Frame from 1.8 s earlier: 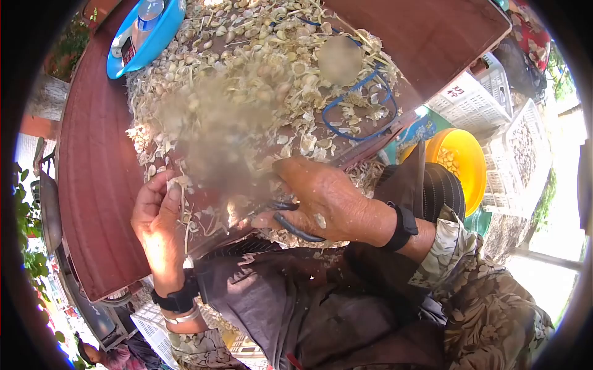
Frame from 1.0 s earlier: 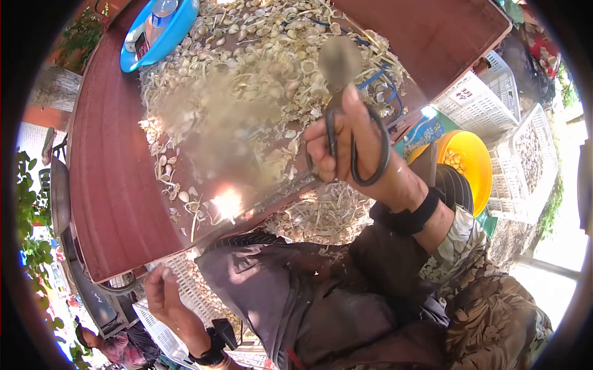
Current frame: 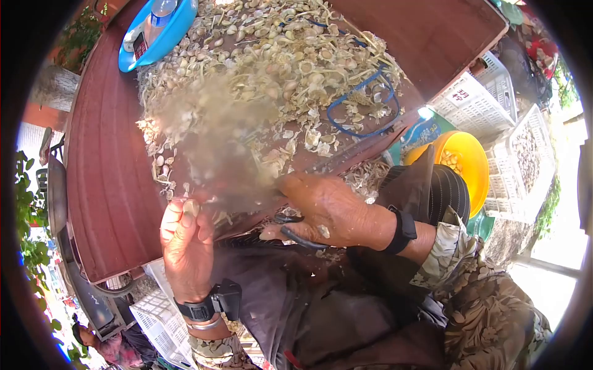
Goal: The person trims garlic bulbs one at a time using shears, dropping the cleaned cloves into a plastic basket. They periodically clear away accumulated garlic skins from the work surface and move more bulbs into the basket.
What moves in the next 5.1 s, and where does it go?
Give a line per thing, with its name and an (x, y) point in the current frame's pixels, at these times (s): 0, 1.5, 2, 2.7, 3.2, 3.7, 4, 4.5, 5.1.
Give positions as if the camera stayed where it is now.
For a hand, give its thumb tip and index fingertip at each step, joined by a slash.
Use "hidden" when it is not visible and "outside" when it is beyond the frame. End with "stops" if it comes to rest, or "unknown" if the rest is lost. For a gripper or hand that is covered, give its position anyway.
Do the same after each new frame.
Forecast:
black metal shears: (264, 209) (305, 153) (300, 162) (286, 194) (286, 188) (305, 157) (296, 157) (287, 179) (289, 207)
small garlic bulb: hidden hidden (181, 148) (217, 170) (228, 159) (165, 290) hidden hidden hidden
small garlic bulb: hidden hidden hidden hidden hidden hidden hidden (178, 174) (227, 189)
left hand: (185, 218)/(186, 197) (158, 162)/(153, 162) (176, 153)/(179, 143) (215, 180)/(208, 162) (228, 170)/(219, 157) (169, 292)/(164, 284) (157, 227)/(157, 212) (168, 174)/(168, 165) (220, 193)/(221, 189)
right hand: (276, 229)/(290, 195) (298, 166)/(307, 176) (307, 174)/(302, 180) (294, 210)/(306, 179) (292, 207)/(305, 191) (305, 161)/(296, 199) (301, 163)/(299, 197) (285, 201)/(301, 179) (288, 236)/(297, 211)

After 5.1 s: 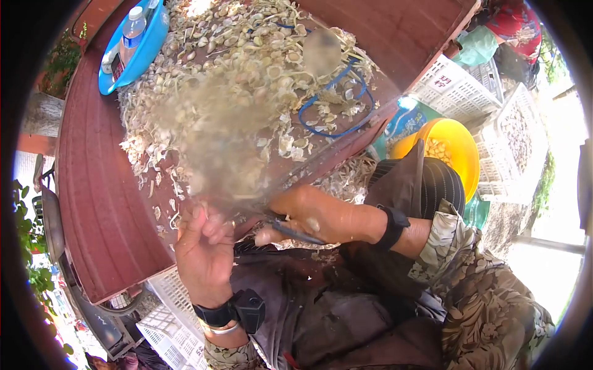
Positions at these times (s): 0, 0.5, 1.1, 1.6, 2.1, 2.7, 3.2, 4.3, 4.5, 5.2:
black metal shears: (264, 216) (341, 104) (363, 93) (320, 170) (338, 118) (345, 104) (344, 105) (293, 163) (294, 163) (314, 151)
small garlic bulb: hidden hidden (233, 103) (263, 208) hidden hidden hidden hidden hidden hidden
small garlic bulb: hidden hidden hidden hidden hidden hidden hidden (231, 130) (230, 133) (268, 170)
left hand: (196, 209)/(197, 205) (174, 286)/(171, 272) (236, 105)/(234, 99) (251, 213)/(250, 201) (240, 143)/(227, 101) (152, 169)/(149, 158) (275, 73)/(277, 64) (228, 144)/(224, 128) (227, 145)/(221, 130) (279, 183)/(274, 163)
right hand: (265, 246)/(274, 219) (343, 81)/(313, 132) (366, 84)/(341, 130) (295, 177)/(295, 199) (323, 129)/(322, 152) (335, 115)/(335, 138) (335, 116)/(327, 128) (304, 182)/(327, 155) (307, 187)/(326, 163) (283, 169)/(287, 173)

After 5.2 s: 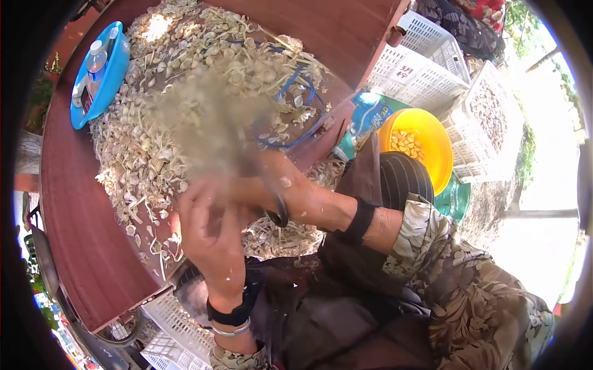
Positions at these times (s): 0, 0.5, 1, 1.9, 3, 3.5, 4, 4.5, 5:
black metal shears: (258, 168) (242, 172) (249, 197) (228, 188) (264, 153) (266, 137) (262, 142) (248, 161) (234, 206)
small garlic bulb: (219, 192) (204, 215) hidden hidden hidden hidden hidden hidden hidden
small garlic bulb: hidden hidden hidden hidden hidden hidden (162, 157) (215, 194) (171, 211)
left hand: (231, 203)/(222, 185) (201, 225)/(200, 203) (162, 334)/(159, 324) (158, 184)/(157, 175) (162, 354)/(147, 348) (181, 130)/(180, 131) (163, 160)/(157, 144) (225, 193)/(212, 161) (173, 215)/(164, 192)
right hand: (229, 190)/(236, 193) (224, 210)/(224, 204) (228, 217)/(242, 199) (245, 197)/(257, 171) (261, 142)/(258, 194) (252, 138)/(260, 182) (250, 156)/(268, 186) (221, 181)/(236, 205) (245, 227)/(258, 190)

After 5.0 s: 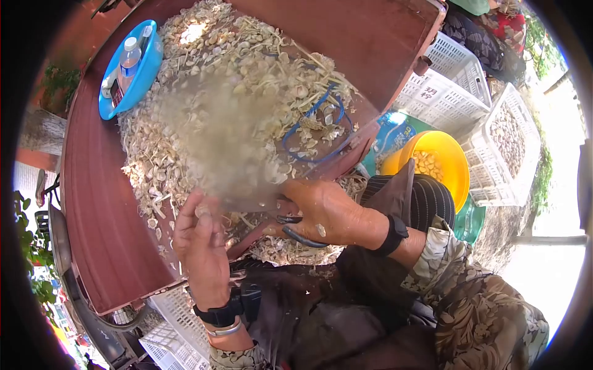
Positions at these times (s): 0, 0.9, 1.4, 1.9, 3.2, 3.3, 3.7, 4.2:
black metal shears: (264, 212) (255, 201) (257, 202) (282, 159) (250, 234) stops
left hand: (205, 214)/(197, 192) (209, 178)/(210, 167) (203, 186)/(206, 174) (165, 330)/(155, 323) (201, 229)/(194, 227) (204, 229)/(196, 223) (200, 232)/(191, 225) (196, 237)/(189, 230)
right hand: (273, 231)/(287, 199) (265, 217)/(271, 198) (247, 206)/(272, 233) (277, 146)/(277, 193) (264, 251)/(272, 224) (262, 255)/(267, 226) (266, 246)/(270, 213) (261, 250)/(274, 221)

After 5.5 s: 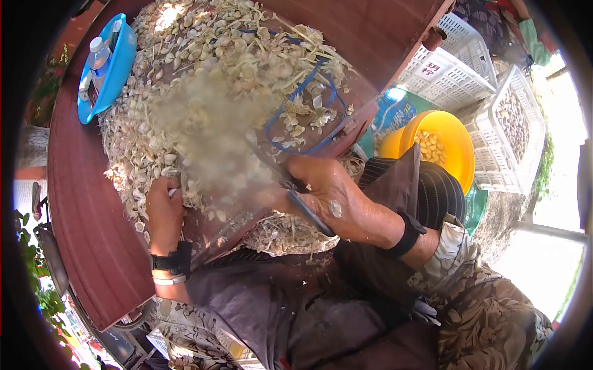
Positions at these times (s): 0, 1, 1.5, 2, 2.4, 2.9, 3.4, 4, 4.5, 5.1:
black metal shears: (285, 180) (259, 245) (255, 187) (254, 196) (247, 224) (280, 193) (267, 202) (274, 201) (277, 187) (251, 225)
small garlic bulb: (173, 192) (192, 235) hidden hidden hidden hidden hidden hidden hidden hidden
small garlic bulb: hidden hidden (162, 154) (159, 184) (184, 223) hidden hidden hidden hidden hidden
left hand: (176, 191)/(175, 179) (185, 242)/(183, 229) (172, 152)/(163, 155) (160, 186)/(160, 172) (192, 229)/(193, 214) (148, 324)/(138, 318) (226, 230)/(220, 215) (171, 327)/(168, 319) (193, 185)/(192, 175) (181, 232)/(177, 215)
right hand: (274, 202)/(299, 191) (251, 271)/(286, 260) (247, 196)/(268, 230) (250, 224)/(277, 198) (268, 234)/(276, 207) (263, 211)/(292, 202) (264, 219)/(280, 204) (267, 219)/(281, 206) (277, 208)/(288, 192) (274, 234)/(278, 200)

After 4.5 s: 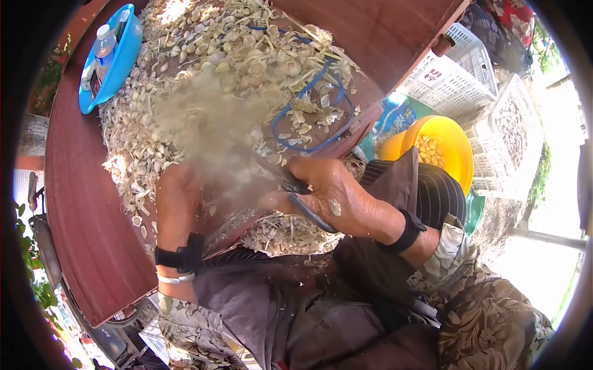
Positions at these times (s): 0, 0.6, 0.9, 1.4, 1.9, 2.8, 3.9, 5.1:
black metal shears: (285, 181) (257, 219) (269, 228) (285, 177) (278, 207) (311, 150) (277, 198) (314, 147)
small garlic bulb: hidden (193, 207) (196, 199) (197, 231) (243, 236) hidden hidden hidden
left hand: (196, 178)/(195, 168) (184, 223)/(181, 206) (189, 219)/(189, 201) (198, 242)/(183, 215) (249, 243)/(233, 220) (223, 110)/(221, 97) (213, 181)/(216, 165) (214, 132)/(214, 124)
right hand: (285, 202)/(296, 186) (278, 229)/(285, 194) (267, 250)/(281, 226) (272, 189)/(281, 220) (258, 245)/(278, 242) (292, 163)/(301, 191) (290, 212)/(308, 197) (299, 156)/(318, 171)

